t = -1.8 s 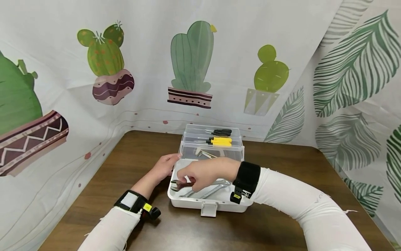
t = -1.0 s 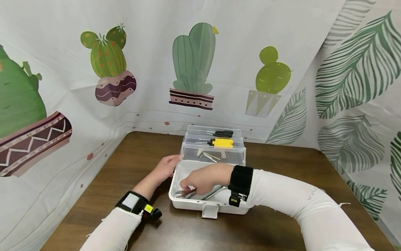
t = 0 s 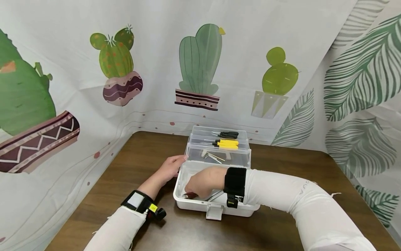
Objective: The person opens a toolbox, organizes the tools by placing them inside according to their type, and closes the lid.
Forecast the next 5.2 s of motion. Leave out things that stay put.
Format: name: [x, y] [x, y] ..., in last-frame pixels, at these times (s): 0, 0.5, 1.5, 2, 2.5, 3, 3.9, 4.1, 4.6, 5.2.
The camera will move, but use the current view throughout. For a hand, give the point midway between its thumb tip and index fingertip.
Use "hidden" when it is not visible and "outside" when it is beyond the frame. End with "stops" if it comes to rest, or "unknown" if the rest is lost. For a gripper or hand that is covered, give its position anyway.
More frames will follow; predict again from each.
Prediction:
left hand: [184, 156] [185, 157] [185, 157] [183, 153] [179, 163] [180, 168] stops
right hand: [196, 194] [196, 197] [190, 186] [217, 140] [248, 129] [243, 142] [242, 148] [242, 148] [244, 142] [249, 137]

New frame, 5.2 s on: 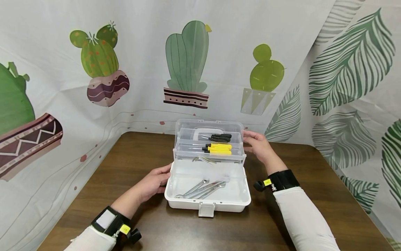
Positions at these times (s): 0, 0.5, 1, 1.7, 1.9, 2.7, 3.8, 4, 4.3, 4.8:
left hand: [172, 168] [169, 165] [169, 163] [171, 158] [170, 157] [173, 152] stops
right hand: [238, 134] [241, 133] [244, 135] [246, 136] [244, 136] [242, 150] [239, 163] stops

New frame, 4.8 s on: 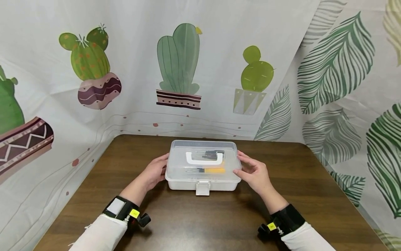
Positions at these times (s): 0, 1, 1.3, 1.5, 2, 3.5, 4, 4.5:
right hand: [233, 163] [206, 193] [203, 197] [204, 196] [203, 198] [206, 188] [208, 186] [209, 184]

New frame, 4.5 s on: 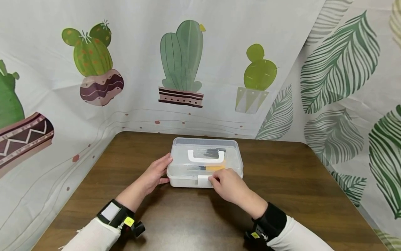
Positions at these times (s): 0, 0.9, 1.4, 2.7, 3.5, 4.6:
white toolbox with clear lid: [205, 164] [205, 164] [205, 164] [205, 164] [178, 153] [158, 148]
left hand: [169, 155] [169, 155] [169, 155] [173, 162] [145, 153] [126, 150]
right hand: [211, 183] [211, 170] [210, 170] [228, 164] [202, 152] [182, 147]

